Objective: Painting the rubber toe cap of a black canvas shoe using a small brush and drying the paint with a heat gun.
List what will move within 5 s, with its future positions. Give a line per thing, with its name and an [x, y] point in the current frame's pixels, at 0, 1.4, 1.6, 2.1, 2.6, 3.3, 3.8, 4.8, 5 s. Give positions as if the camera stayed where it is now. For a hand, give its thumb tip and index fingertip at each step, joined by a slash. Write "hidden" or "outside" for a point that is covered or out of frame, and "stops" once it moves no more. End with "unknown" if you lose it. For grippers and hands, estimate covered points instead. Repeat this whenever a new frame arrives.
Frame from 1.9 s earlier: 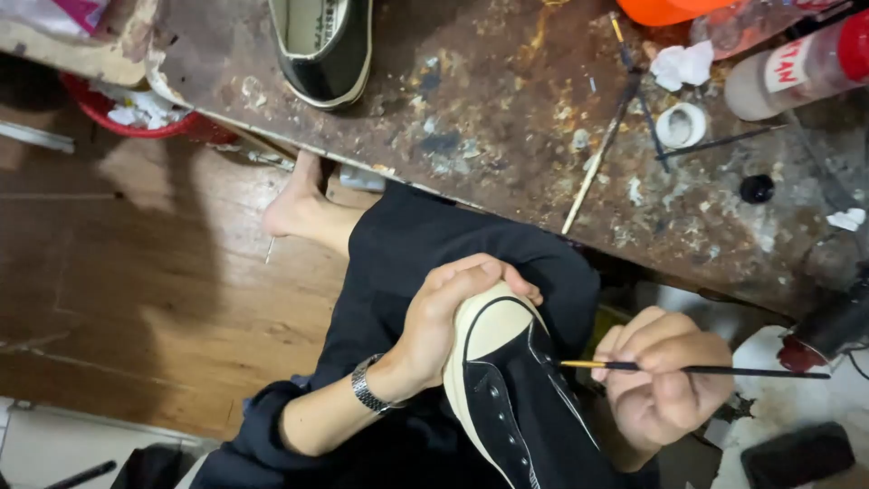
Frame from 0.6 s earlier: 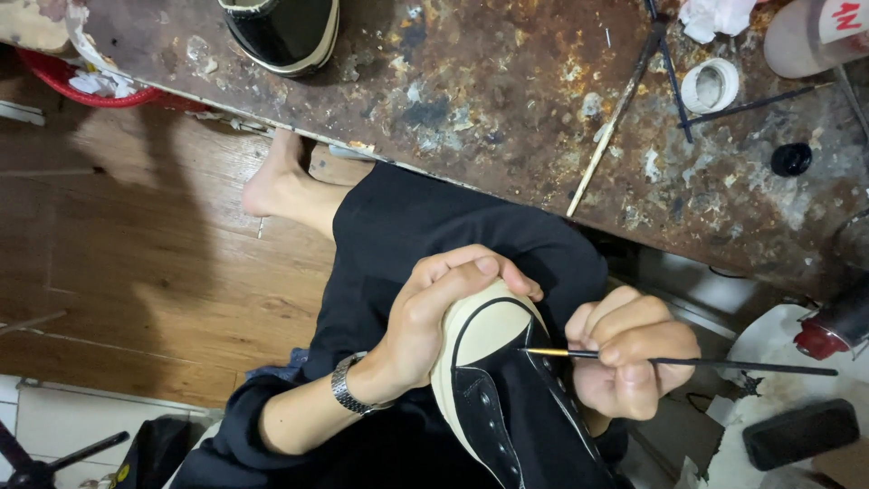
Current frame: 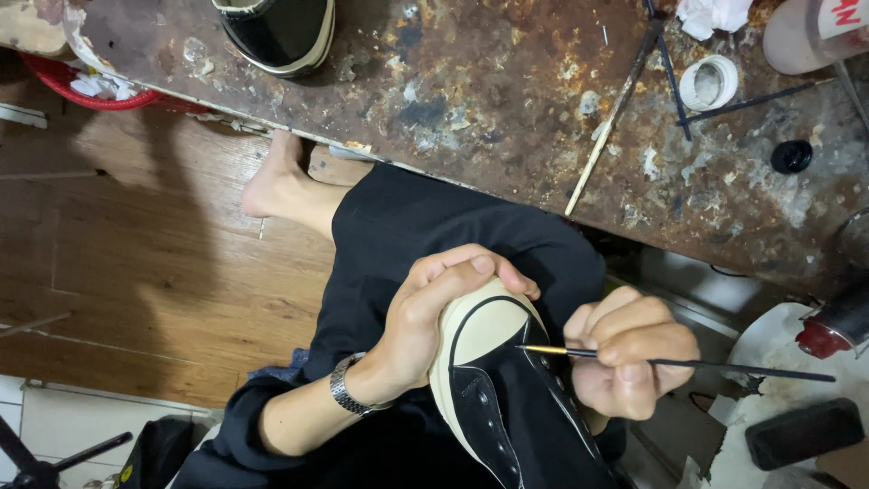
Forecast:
black canvas shoe with cream toe cap: [509, 399] [545, 419] stops
thin black paintbrush with gold ferrule: [673, 363] [568, 454] [568, 454] [557, 458] [559, 460] [556, 458] [583, 451] stops
left hand: [491, 260]/[523, 287] [495, 280]/[525, 304] stops
right hand: [630, 355]/[611, 353] outside/[569, 457] outside/[571, 454] [581, 480]/[549, 452] [579, 481]/[550, 452] [574, 483]/[545, 451] [602, 471]/[578, 442] stops

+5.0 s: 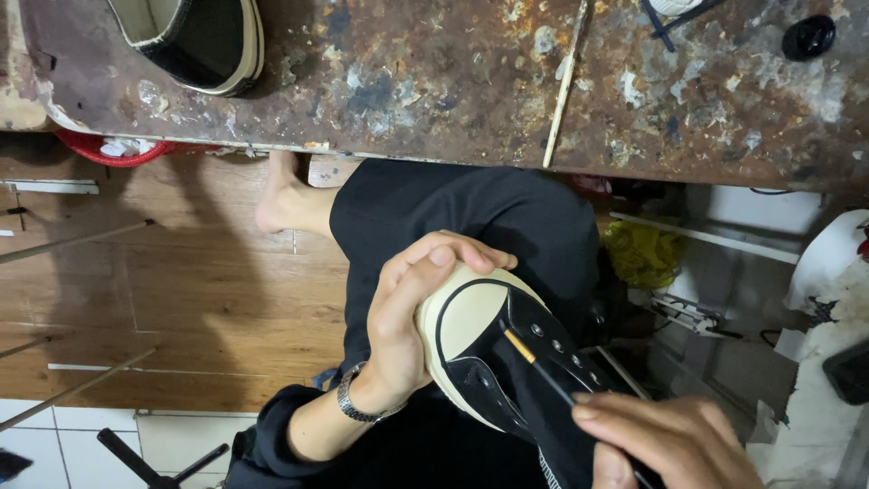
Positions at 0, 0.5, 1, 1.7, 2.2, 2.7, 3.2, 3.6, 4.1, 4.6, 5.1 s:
black canvas shoe with cream toe cap: [525, 382] [525, 381] [526, 382] [525, 384] [537, 397] [543, 379] [532, 334] [529, 330] [529, 329] [536, 342] [529, 355]
thin black paintbrush with gold ferrule: [584, 413] [572, 424] [571, 423] [566, 430] [774, 436] outside outside outside outside outside [709, 358]
left hand: [449, 250]/[489, 269] [449, 249]/[488, 270] [448, 251]/[490, 268] [446, 251]/[488, 268] [440, 269]/[482, 289] [460, 263]/[499, 288] [464, 259]/[501, 283] [460, 260]/[497, 284] [463, 258]/[500, 282] [471, 249]/[507, 274] [466, 240]/[502, 265]
right hand: [603, 429]/[576, 401] [593, 439]/[565, 415] [598, 442]/[564, 417] [591, 453]/[558, 421] [797, 428]/[746, 430] outside outside outside outside outside [640, 341]/[681, 326]

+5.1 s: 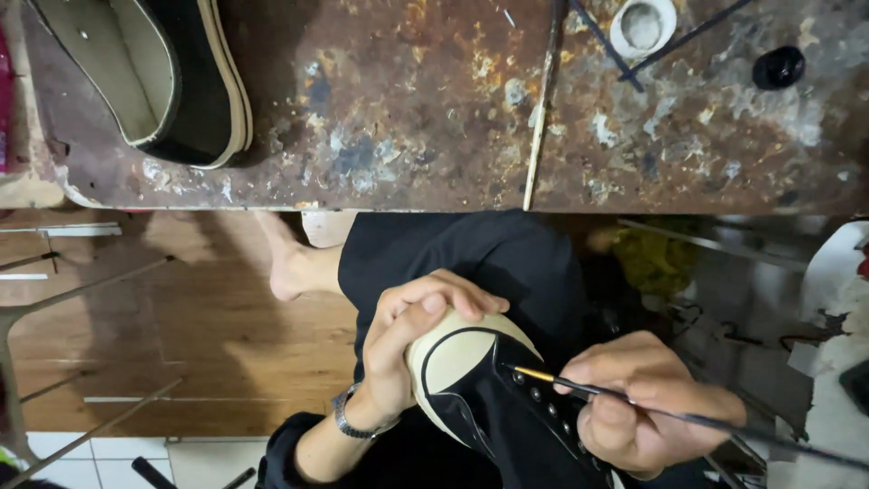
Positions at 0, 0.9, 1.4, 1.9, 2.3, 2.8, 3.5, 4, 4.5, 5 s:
thin black paintbrush with gold ferrule: [676, 414] [641, 423] [628, 429] [627, 426] [632, 422] [625, 427] [629, 426] [622, 433] stops
right hand: [611, 396]/[650, 379] [567, 387]/[594, 383] [556, 398]/[578, 387] [556, 390]/[578, 384] [560, 390]/[574, 371] [560, 396]/[580, 384] [562, 393]/[579, 382] [550, 401]/[576, 393] [546, 405]/[570, 393] [551, 405]/[579, 392]

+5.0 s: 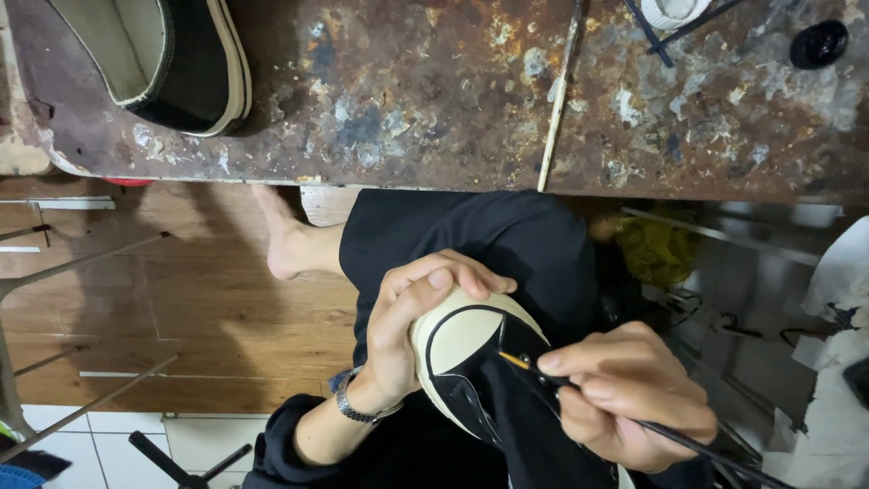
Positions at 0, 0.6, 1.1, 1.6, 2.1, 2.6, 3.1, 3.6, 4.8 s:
black canvas shoe with cream toe cap: [509, 401] [509, 401] [509, 403] [508, 404] [505, 405] [505, 405] [501, 407] [495, 432] [392, 441]
thin black paintbrush with gold ferrule: [638, 422] [632, 420] [620, 429] [621, 435] [640, 429] [627, 434] [744, 346] [813, 354] [843, 157]
left hand: [447, 273]/[485, 297] [447, 274]/[485, 297] [445, 274]/[483, 297] [446, 275]/[484, 298] [444, 276]/[482, 300] [446, 278]/[484, 299] [448, 279]/[485, 297] [442, 303]/[481, 320] [191, 487]/[276, 413]
right hand: [566, 394]/[597, 381] [553, 377]/[583, 375] [549, 395]/[580, 389] [557, 401]/[590, 396] [571, 391]/[599, 380] [558, 397]/[592, 397] [753, 332]/[767, 324] [793, 344]/[792, 337] [868, 172]/[861, 114]

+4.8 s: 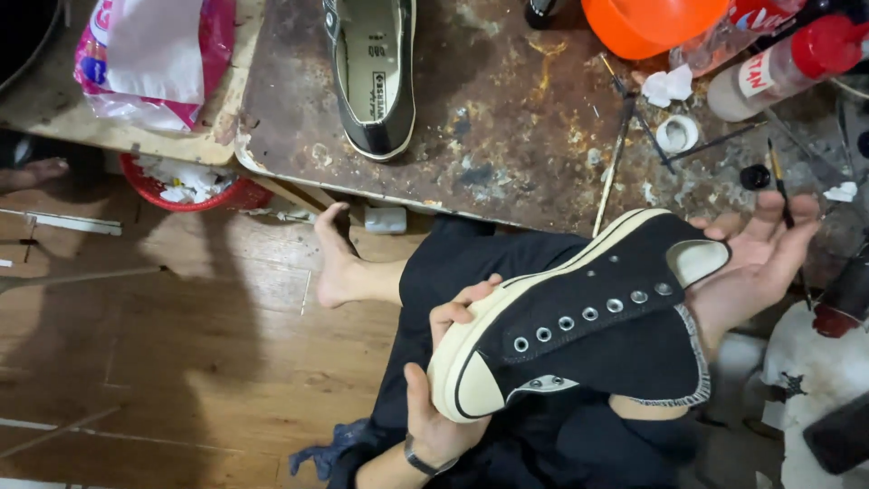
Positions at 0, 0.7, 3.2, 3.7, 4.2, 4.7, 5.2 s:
black canvas shoe with cream toe cap: [577, 326] [586, 326] hidden [546, 226] stops
thin black paintbrush with gold ferrule: [790, 224] [791, 197] [806, 221] [726, 287] [629, 368] [568, 346] [560, 345]
left hand: [409, 366]/[470, 323] [487, 352]/[529, 281] unknown
right hand: [806, 231]/[796, 202] [793, 210]/[774, 164] [788, 197]/[782, 191] [797, 222]/[783, 209] [627, 351]/[629, 358] [588, 361]/[574, 357] [557, 342]/[562, 350]

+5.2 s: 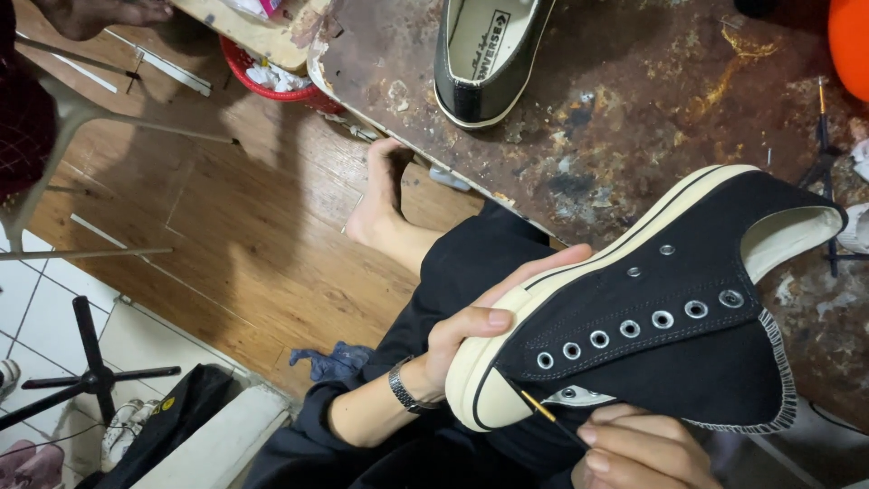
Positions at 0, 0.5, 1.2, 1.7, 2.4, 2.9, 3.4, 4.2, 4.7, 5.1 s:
right hand: [585, 441]/[588, 455] [587, 434]/[583, 446] [576, 431]/[580, 444] [574, 440]/[577, 447] [581, 439]/[570, 446] [581, 445]/[570, 444] [577, 445]/[572, 445] [577, 451]/[578, 446] [581, 448]/[570, 445] [582, 442]/[568, 445]

